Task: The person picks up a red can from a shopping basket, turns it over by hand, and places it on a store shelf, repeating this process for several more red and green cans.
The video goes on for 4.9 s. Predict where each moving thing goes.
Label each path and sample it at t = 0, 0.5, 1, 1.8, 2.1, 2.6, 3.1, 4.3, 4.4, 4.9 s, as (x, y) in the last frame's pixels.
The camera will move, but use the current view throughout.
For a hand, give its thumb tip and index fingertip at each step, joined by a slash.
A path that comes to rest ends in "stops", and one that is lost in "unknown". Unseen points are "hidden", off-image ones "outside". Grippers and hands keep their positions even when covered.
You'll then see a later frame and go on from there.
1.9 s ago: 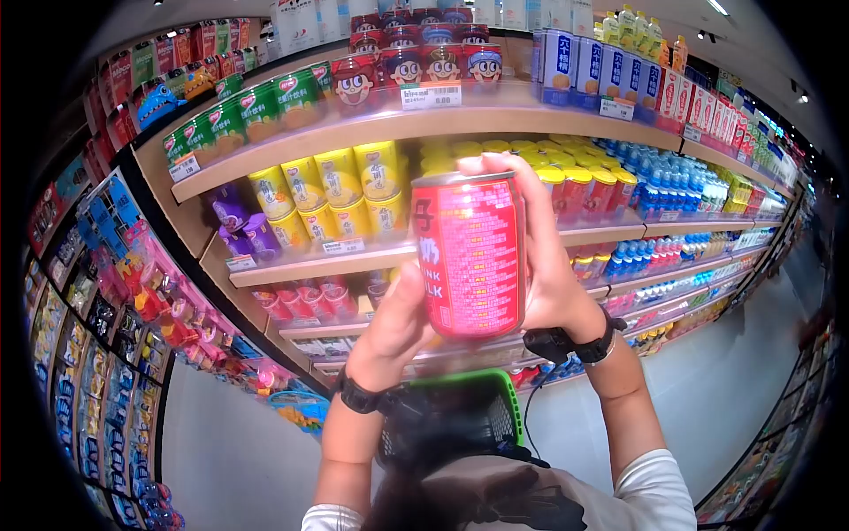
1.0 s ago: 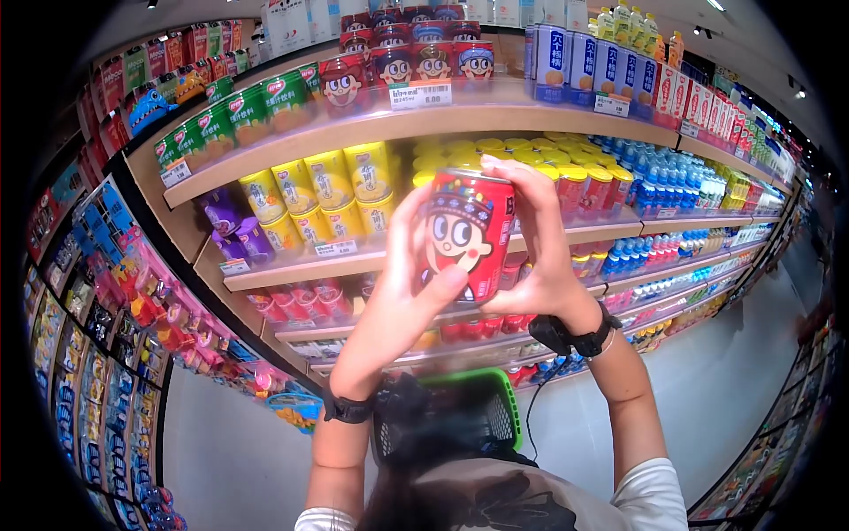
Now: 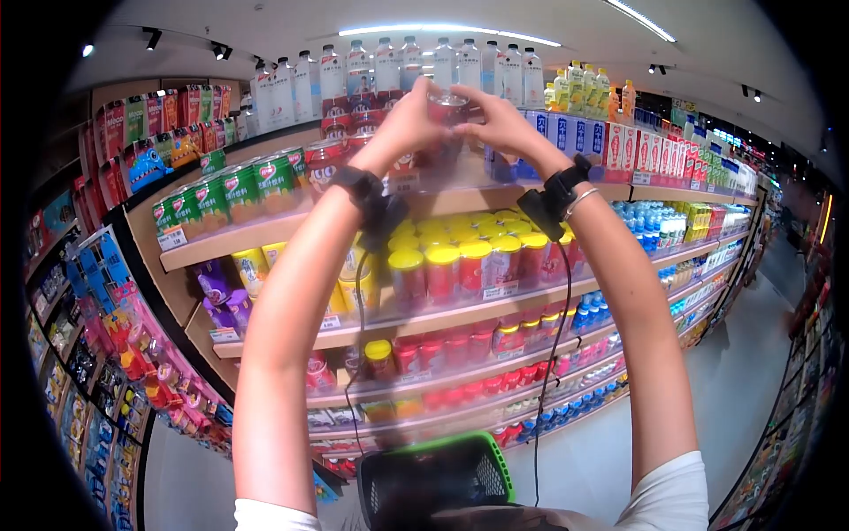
red cartoon-face milk can: (446, 119) (451, 143) (447, 160) (451, 160) (449, 165) hidden hidden hidden hidden hidden
green cartoon-face drink can: hidden hidden hidden hidden hidden (439, 497) (439, 497) (457, 466) (463, 456) (442, 398)
left hand: (455, 132)/(438, 91) (455, 160)/(440, 129) (430, 151)/(427, 129) (427, 150)/(426, 131) (430, 158)/(429, 112) (357, 493)/(360, 494) (412, 490)/(414, 495) (450, 463)/(453, 460) (452, 453)/(454, 445) (430, 387)/(432, 380)
right hand: (455, 130)/(454, 90) (456, 155)/(454, 124) (474, 145)/(477, 117) (454, 161)/(469, 138) (455, 159)/(469, 139) (482, 483)/(483, 483) (451, 487)/(453, 486) (463, 472)/(457, 458) (469, 464)/(463, 448) (452, 408)/(453, 396)

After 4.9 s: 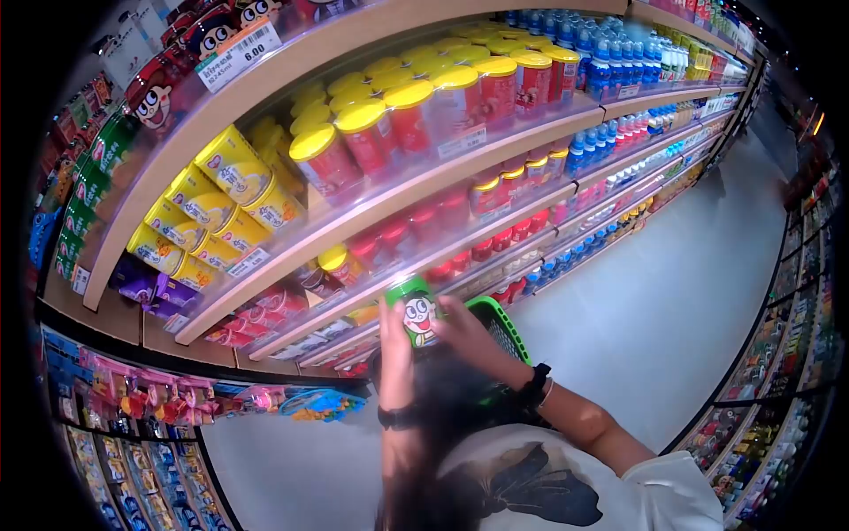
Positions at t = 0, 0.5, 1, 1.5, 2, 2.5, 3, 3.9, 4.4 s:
green cartoon-face drink can: (415, 312) (370, 308) (364, 323) (370, 335) (385, 348) (399, 339) (392, 331) (391, 340) (392, 351)
left hand: (397, 302)/(400, 285) (340, 319)/(356, 286) (349, 340)/(358, 307) (352, 351)/(345, 316) (373, 359)/(381, 323) (383, 360)/(385, 323) (371, 353)/(375, 327) (367, 348)/(386, 328) (362, 348)/(384, 329)
right hand: (432, 323)/(431, 301) (392, 328)/(380, 289) (369, 343)/(363, 271) (383, 337)/(371, 290) (398, 364)/(380, 309) (417, 351)/(400, 299) (408, 348)/(400, 299) (387, 374)/(390, 313) (402, 362)/(401, 317)

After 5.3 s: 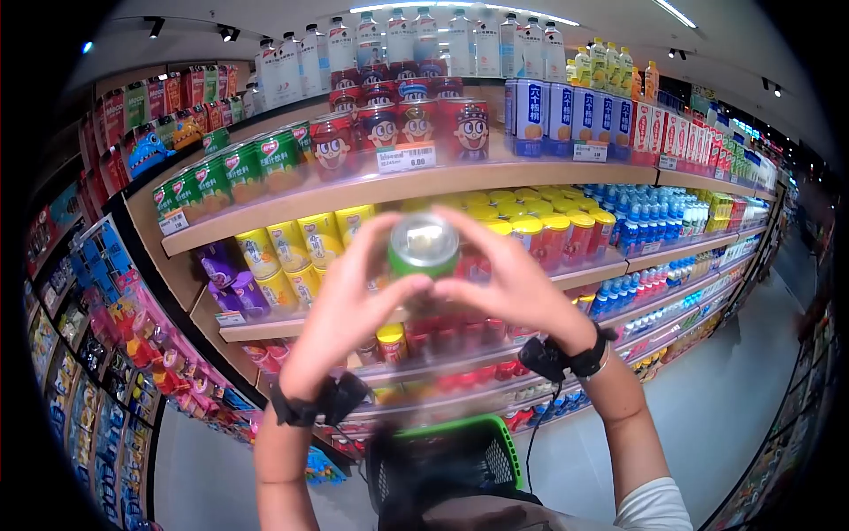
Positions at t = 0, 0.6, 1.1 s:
green cartoon-face drink can: (424, 252) (404, 97) (409, 123)
left hand: (426, 280)/(404, 221) (401, 85)/(385, 66) (400, 123)/(384, 103)
right hand: (437, 290)/(438, 210) (410, 94)/(408, 56) (411, 131)/(405, 98)

